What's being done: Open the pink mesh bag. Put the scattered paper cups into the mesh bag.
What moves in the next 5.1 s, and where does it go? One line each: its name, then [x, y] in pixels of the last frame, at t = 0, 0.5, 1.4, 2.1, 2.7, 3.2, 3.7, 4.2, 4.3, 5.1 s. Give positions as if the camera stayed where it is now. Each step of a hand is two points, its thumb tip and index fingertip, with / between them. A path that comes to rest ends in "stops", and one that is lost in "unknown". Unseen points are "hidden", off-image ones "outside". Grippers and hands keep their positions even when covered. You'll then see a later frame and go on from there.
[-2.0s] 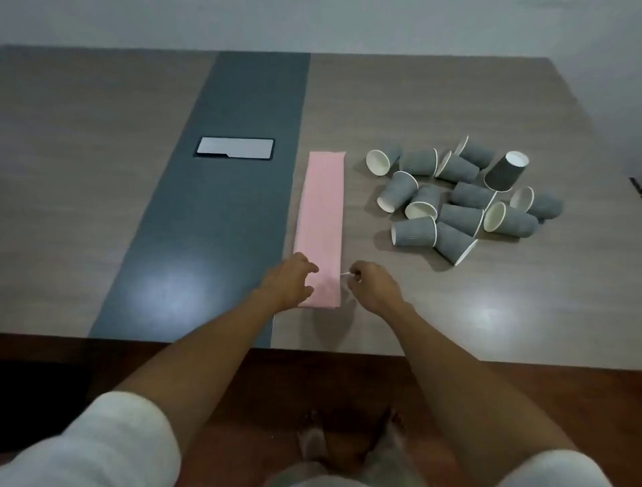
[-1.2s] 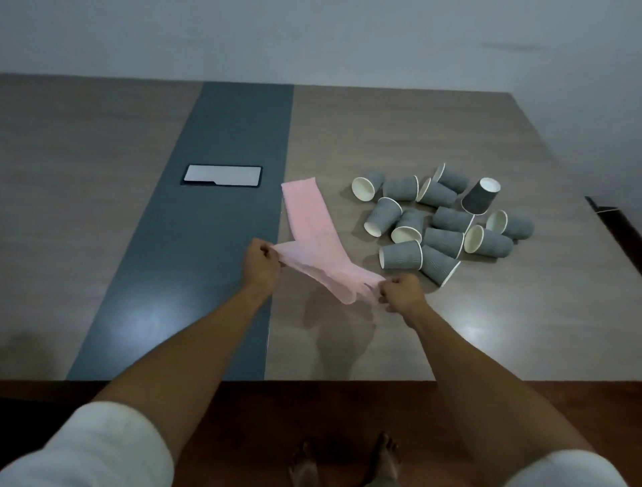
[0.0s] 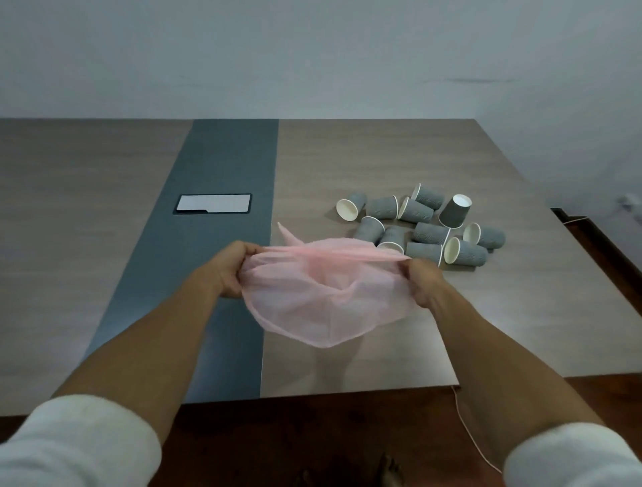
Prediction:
pink mesh bag: [327, 289] [336, 286] [324, 286] [292, 235] [314, 232] [319, 226] [327, 224] stops
gray paper cup: [368, 231] [368, 231] [368, 231] [368, 231] [365, 235] [321, 221] [331, 234] stops
gray paper cup: [351, 206] [351, 206] [351, 206] [351, 206] [351, 206] [351, 206] [349, 202] [355, 170] [339, 196] [320, 221]
gray paper cup: [382, 207] [382, 207] [382, 207] [382, 207] [382, 207] [382, 207] [382, 207] [382, 207] [382, 207] [373, 188]
left hand: [265, 262]/[275, 260] [264, 253]/[269, 258] [259, 252]/[268, 236] [226, 236]/[221, 215] [285, 241]/[277, 224] [293, 223]/[291, 198] [298, 210]/[290, 201] [285, 199]/[292, 182] [286, 197]/[295, 178] [297, 194]/[301, 179]
right hand: [394, 267]/[391, 269] [423, 260]/[410, 253] [392, 283]/[399, 271] [358, 247]/[345, 215] [378, 225]/[375, 226] [336, 231]/[338, 233] [362, 199]/[358, 189] [371, 165]/[368, 169] [354, 186]/[352, 191] [382, 187]/[379, 194]

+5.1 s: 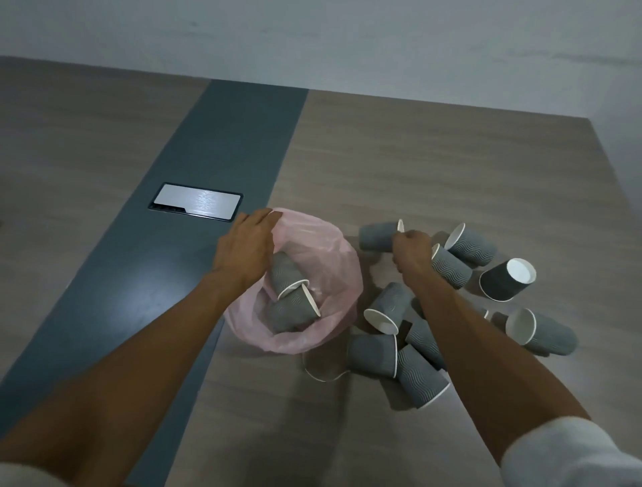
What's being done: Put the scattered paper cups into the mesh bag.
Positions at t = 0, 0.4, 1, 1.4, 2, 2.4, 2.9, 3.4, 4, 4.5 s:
pink mesh bag: [299, 282] [296, 277] [294, 279] [286, 278] [292, 281] [284, 281] [286, 284] [292, 275] [293, 259] [359, 264]
gray paper cup: [381, 236] [314, 255] [316, 266] stops
gray paper cup: [388, 307] [388, 307] [378, 287] [270, 286] [255, 304] stops
gray paper cup: [372, 354] [372, 354] [372, 354] [372, 354] [364, 359] [271, 271] [366, 261] stops
gray paper cup: [451, 267] [451, 267] [451, 267] [451, 267] [451, 267] [451, 267] [446, 256] [328, 234] [313, 235] [368, 232]
left hand: [261, 235]/[275, 212] [264, 232]/[289, 200] [270, 238]/[285, 206] [249, 234]/[277, 207] [263, 231]/[285, 211] [259, 229]/[282, 208] [288, 237]/[293, 235] [277, 222]/[294, 195] [281, 186]/[287, 166] [323, 220]/[329, 192]
right hand: [398, 232]/[393, 241] [328, 267]/[323, 275] [388, 281]/[391, 276] [297, 299]/[295, 292] [349, 355]/[341, 335] [306, 258]/[313, 271] [427, 268]/[421, 253] [356, 238]/[354, 244] [328, 249]/[326, 241] [421, 256]/[418, 250]

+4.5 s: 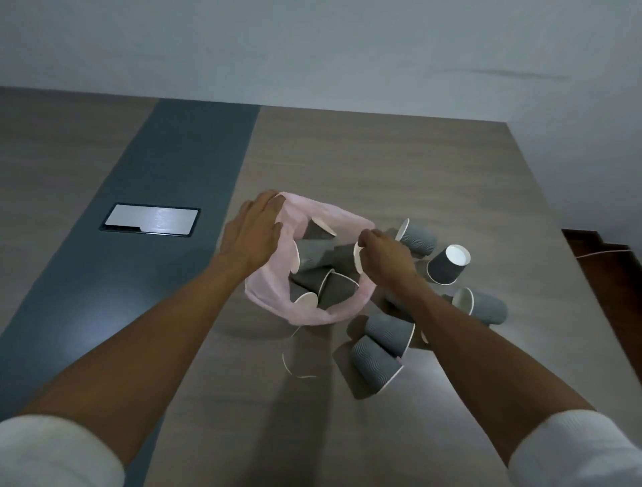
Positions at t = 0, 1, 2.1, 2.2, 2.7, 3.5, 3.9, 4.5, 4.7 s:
pink mesh bag: [312, 261] [326, 263] [320, 269] [316, 268] [322, 264] [329, 272] [320, 267] [331, 277] [332, 279]
gray paper cup: [398, 299] [308, 266] [322, 286] stops
gray paper cup: [390, 333] [390, 333] [360, 264] [336, 244] [295, 248] [327, 258] stops
gray paper cup: [376, 363] [376, 363] [376, 363] [376, 363] [381, 362] [389, 360] [318, 228] [315, 234] [328, 235]
left hand: [275, 224]/[278, 198] [280, 247]/[302, 202] [275, 244]/[294, 207] [271, 242]/[291, 205] [278, 234]/[294, 198] [284, 248]/[303, 208] [282, 243]/[304, 192] [277, 239]/[298, 200] [281, 227]/[295, 205]
right hand: [368, 249]/[365, 244] [303, 283]/[316, 253] [355, 253]/[362, 240] [338, 243]/[348, 228] [278, 256]/[292, 227] [356, 351]/[365, 340] [326, 228]/[331, 234] [319, 236]/[324, 216] [346, 222]/[350, 223]

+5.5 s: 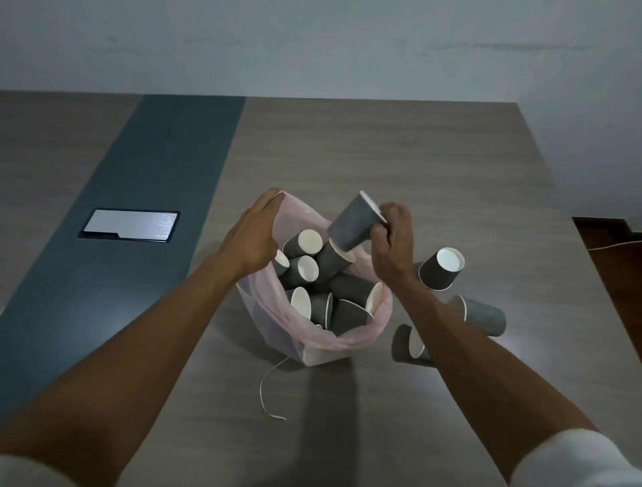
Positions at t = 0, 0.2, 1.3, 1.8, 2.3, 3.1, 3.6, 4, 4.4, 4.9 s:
pink mesh bag: [314, 286] [313, 285] [317, 293] [308, 294] [315, 297] [306, 304] [301, 312] [313, 310] [318, 303] [305, 307]
gray paper cup: [356, 221] [329, 283] [322, 292] stops
gray paper cup: [441, 268] [441, 268] [345, 243] [292, 264] [282, 279] stops
gray paper cup: [421, 344] [421, 344] [421, 344] [427, 350] [432, 355] [286, 316] [305, 318] [313, 320] stops
gray paper cup: [478, 315] [478, 315] [478, 315] [478, 315] [478, 315] [478, 315] [478, 315] [478, 315] [444, 337] [311, 237]
left hand: [263, 243]/[280, 194] [268, 244]/[285, 195] [271, 257]/[286, 211] [260, 255]/[277, 215] [266, 268]/[275, 235] [264, 291]/[271, 238] [265, 303]/[276, 256] [277, 284]/[276, 252] [277, 279]/[276, 243] [258, 264]/[262, 222]
right hand: [378, 226]/[376, 223] [343, 266]/[343, 267] [351, 229]/[366, 224] [317, 247]/[328, 231] [412, 365]/[407, 327] [297, 291]/[304, 303] [298, 334]/[310, 336] [429, 339]/[449, 314] [448, 339]/[447, 326] [337, 246]/[327, 238]

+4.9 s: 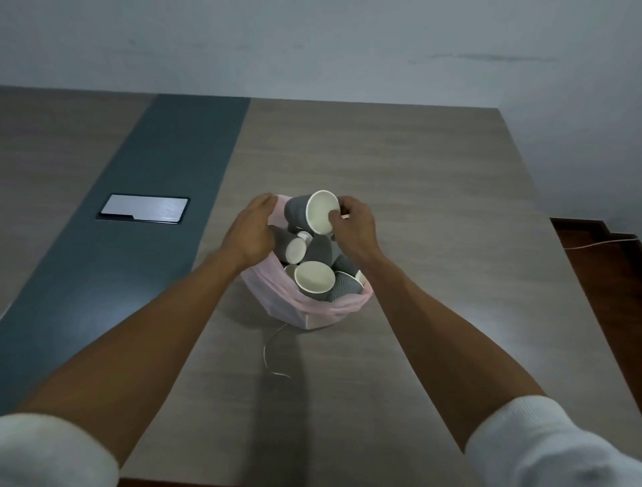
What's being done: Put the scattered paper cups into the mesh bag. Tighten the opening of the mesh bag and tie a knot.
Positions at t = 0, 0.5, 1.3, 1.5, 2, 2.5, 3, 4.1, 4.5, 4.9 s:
pink mesh bag: [306, 271] [306, 261] [305, 266] [309, 260] [351, 230] [355, 247] [338, 236] [349, 240] [349, 246] [350, 257]
gray paper cup: [288, 246] [288, 246] [288, 246] [273, 244] hidden hidden hidden hidden hidden hidden
gray paper cup: [312, 212] [300, 219] [290, 219] [290, 222] [333, 216] hidden hidden hidden hidden hidden
left hand: [267, 232]/[270, 196] [259, 225]/[276, 192] [238, 221]/[238, 218] [242, 210]/[238, 206] [264, 202]/[253, 201] [235, 188]/[233, 184] [216, 166]/[220, 163] [356, 204]/[350, 159] [355, 196]/[346, 215] [346, 229]/[339, 244]
right hand: [335, 216]/[327, 210] [321, 217]/[329, 209] [366, 253]/[371, 257] [387, 235]/[385, 228] [484, 182]/[483, 172] [507, 182]/[494, 174] [507, 176]/[489, 169] [476, 187]/[482, 195] [401, 215]/[405, 181] [369, 228]/[370, 230]

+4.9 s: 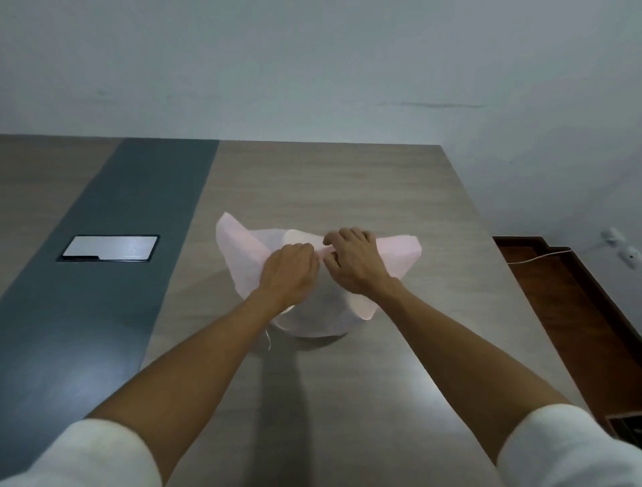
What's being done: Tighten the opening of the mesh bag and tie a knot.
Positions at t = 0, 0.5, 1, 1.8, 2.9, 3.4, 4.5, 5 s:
pink mesh bag: [317, 279] [324, 294] [319, 297] [324, 290] [323, 289] [321, 287] [321, 290] [321, 294]
left hand: [311, 253]/[305, 267] [319, 282]/[311, 291] [317, 292]/[313, 310] [321, 276]/[317, 282] [288, 267]/[266, 262] [284, 254]/[273, 252] [318, 252]/[313, 240] [324, 261]/[314, 249]
right hand: [332, 251]/[334, 253] [339, 274]/[343, 287] [323, 290]/[327, 293] [345, 280]/[358, 278] [322, 279]/[350, 251] [318, 273]/[346, 251] [341, 243]/[334, 242] [339, 242]/[334, 245]

